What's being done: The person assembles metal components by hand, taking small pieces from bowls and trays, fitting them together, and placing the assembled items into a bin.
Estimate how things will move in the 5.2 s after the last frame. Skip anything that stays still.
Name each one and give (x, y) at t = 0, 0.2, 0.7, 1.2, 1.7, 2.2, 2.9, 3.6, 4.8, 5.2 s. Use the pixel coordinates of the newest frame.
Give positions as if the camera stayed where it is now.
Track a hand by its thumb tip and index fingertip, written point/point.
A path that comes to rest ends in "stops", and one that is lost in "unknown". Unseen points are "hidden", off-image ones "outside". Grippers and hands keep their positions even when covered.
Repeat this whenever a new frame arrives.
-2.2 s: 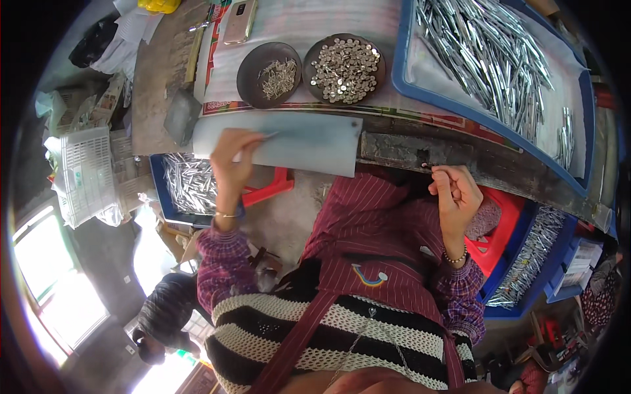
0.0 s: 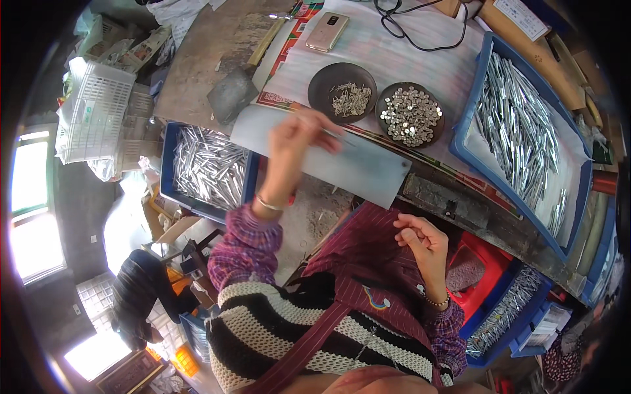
metal tweezers: (335, 136) (411, 201) (409, 226) (403, 227) (398, 228) (393, 229) (389, 227) (403, 234) stops
wooden-handled hammer: (268, 38) (268, 38) (264, 33) (276, 26) (273, 29) (284, 20) (275, 15) (575, 76) (572, 73) (566, 65)
left hand: (298, 107)/(314, 116) (390, 177)/(401, 185) (296, 33)/(304, 19) (289, 29)/(291, 14) (280, 39)/(277, 25) (298, 33)/(297, 17) (292, 19)/(288, 11) (563, 78)/(572, 81) (566, 73)/(568, 68) (563, 58)/(565, 55)
right hand: (405, 230)/(402, 217) (418, 224)/(416, 209) (432, 229)/(426, 225) (423, 228)/(417, 225) unknown

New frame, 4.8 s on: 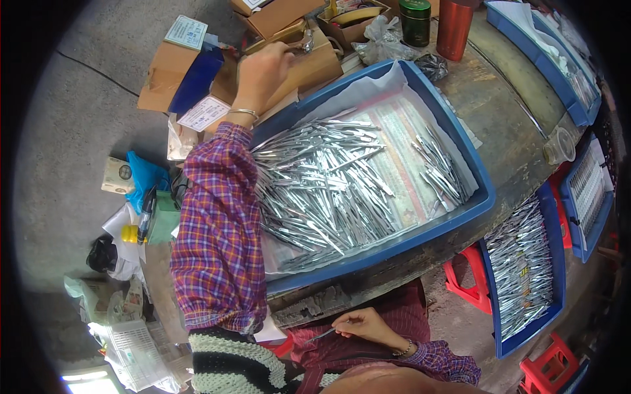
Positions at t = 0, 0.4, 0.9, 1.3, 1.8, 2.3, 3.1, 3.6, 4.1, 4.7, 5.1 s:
metal tweezers: (323, 334) (323, 335) (323, 338) (325, 341) (333, 329) (335, 320) (346, 317) (342, 315) (334, 313) (519, 282) hidden
wooden-handled hammer: (288, 47) (286, 47) (273, 60) stops
left hand: (291, 57)/(285, 50) (277, 48)/(276, 42) (267, 73)/(268, 60) (296, 306)/(303, 298) (327, 335)/(328, 327) (329, 326)/(330, 320) (343, 330)/(341, 324) (337, 326)/(336, 316) (333, 324)/(332, 314) (337, 325)/(341, 319) (338, 326)/(342, 322)
right hand: (340, 326)/(333, 324) (339, 326)/(333, 325) (339, 331)/(333, 328) (340, 332)/(336, 331) (341, 324)/(338, 320) (342, 323)/(339, 316) (346, 318)/(350, 321) (347, 319)/(344, 313) (339, 321)/(339, 316) (524, 279)/(522, 272) (533, 287)/(543, 277)

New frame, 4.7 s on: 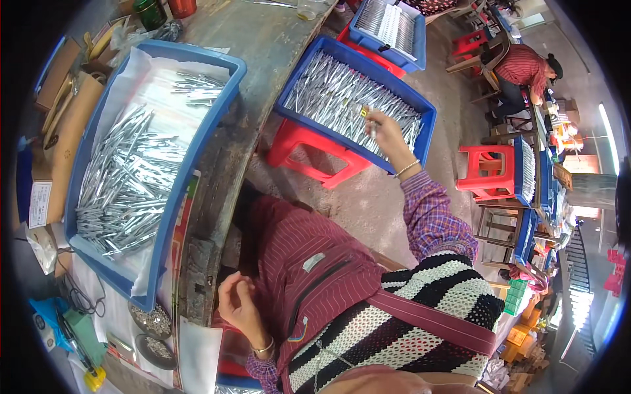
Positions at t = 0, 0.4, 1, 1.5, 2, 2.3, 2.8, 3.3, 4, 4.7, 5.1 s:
metal tweezers: hidden hidden hidden hidden (143, 195) (166, 211) (221, 272) (228, 281) (235, 287) (233, 282) (236, 280)
left hand: (243, 281)/(238, 274) (245, 282)/(243, 276) (213, 319)/(210, 313) (177, 359)/(173, 357) (167, 351)/(162, 350) (165, 352)/(161, 352) (165, 351)/(163, 351) (166, 354)/(163, 353) (162, 345)/(157, 344) (163, 351)/(160, 351) (163, 349)/(159, 348)
right hand: (370, 114)/(364, 112) (395, 121)/(398, 108) (286, 97)/(269, 87) (158, 201)/(152, 187) (138, 198)/(140, 188) (155, 207)/(160, 200) (232, 275)/(223, 274) (237, 282)/(233, 284) (242, 289)/(238, 288) (239, 283)/(236, 285) (239, 280)/(237, 285)

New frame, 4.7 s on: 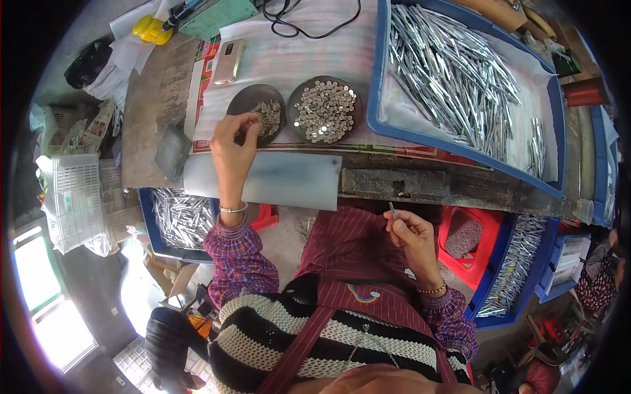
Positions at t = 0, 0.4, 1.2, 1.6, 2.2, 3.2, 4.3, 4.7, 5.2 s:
metal tweezers: (392, 212) (395, 215) (395, 216) (405, 209) (402, 215) (402, 220) (396, 218) (354, 207) (333, 184)
small metal pin: hidden hidden (275, 129) (390, 215) (401, 218) (400, 219) hidden hidden hidden
left hand: (257, 124)/(255, 121) (257, 124)/(257, 118) (269, 134)/(270, 125) (376, 211)/(381, 209) (395, 214)/(396, 209) (394, 220)/(396, 214) (393, 218)/(397, 209) (356, 214)/(357, 205) (324, 192)/(324, 181)
right hand: (396, 220)/(387, 213) (400, 220)/(387, 215) (398, 222)/(390, 216) (407, 215)/(399, 207) (406, 223)/(404, 215) (405, 225)/(403, 220) (399, 228)/(397, 222) (392, 220)/(391, 208) (346, 155)/(336, 141)

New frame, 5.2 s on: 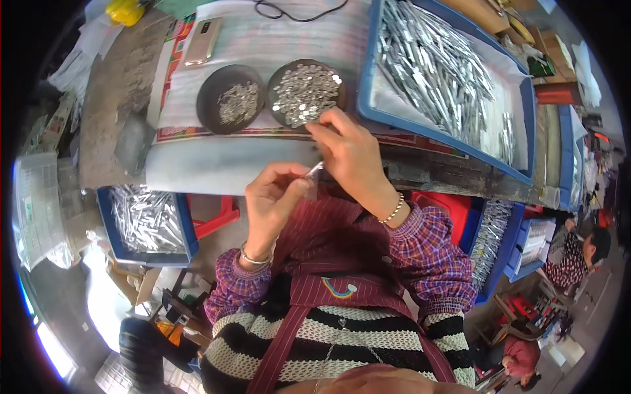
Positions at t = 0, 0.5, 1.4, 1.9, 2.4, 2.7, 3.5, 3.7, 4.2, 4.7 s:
metal tweezers: (312, 172) (317, 155) (358, 171) (374, 185) (378, 184) (378, 185) (380, 186) (379, 188) (212, 173) (294, 151)
small metal disc: (308, 125) (337, 173) (339, 210) (368, 191) (372, 191) hidden hidden hidden hidden hidden
left hand: (303, 181)/(303, 169) (313, 164)/(310, 154) (347, 180)/(351, 166) (358, 193)/(367, 183) (361, 193)/(368, 185) (360, 194)/(368, 186) (363, 193)/(372, 186) (363, 195)/(371, 187) (208, 177)/(214, 171) (277, 159)/(291, 149)
right hand: (323, 143)/(314, 128) (341, 178)/(341, 169) (343, 216)/(340, 208) (374, 192)/(369, 184) (376, 193)/(375, 188) (376, 194)/(373, 192) (391, 187)/(394, 179) (384, 188)/(388, 177) (394, 193)/(390, 188) (383, 192)/(380, 187)

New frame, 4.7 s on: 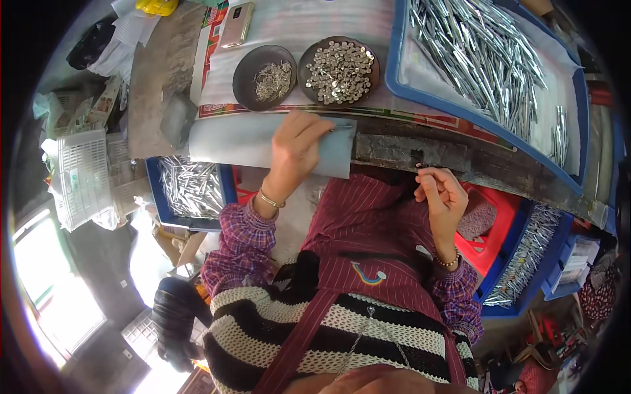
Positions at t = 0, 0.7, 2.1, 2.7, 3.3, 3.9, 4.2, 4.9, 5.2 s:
metal tweezers: (333, 127) (393, 182) (271, 127) (394, 182) (370, 191) (366, 195) (375, 187) (405, 180) (413, 181)
left hand: (316, 134)/(329, 125) (376, 181)/(383, 177) (239, 115)/(263, 117) (377, 185)/(385, 179) (193, 117)/(184, 105) (197, 106)/(190, 96) (349, 172)/(360, 158) (388, 182)/(396, 175) (396, 190)/(404, 186)
right hand: (425, 177)/(422, 171) (395, 185)/(393, 176) (387, 191)/(379, 177) (404, 183)/(399, 177) (401, 189)/(395, 184) (395, 193)/(390, 187) (394, 189)/(392, 183) (407, 186)/(408, 178) (409, 186)/(412, 184)

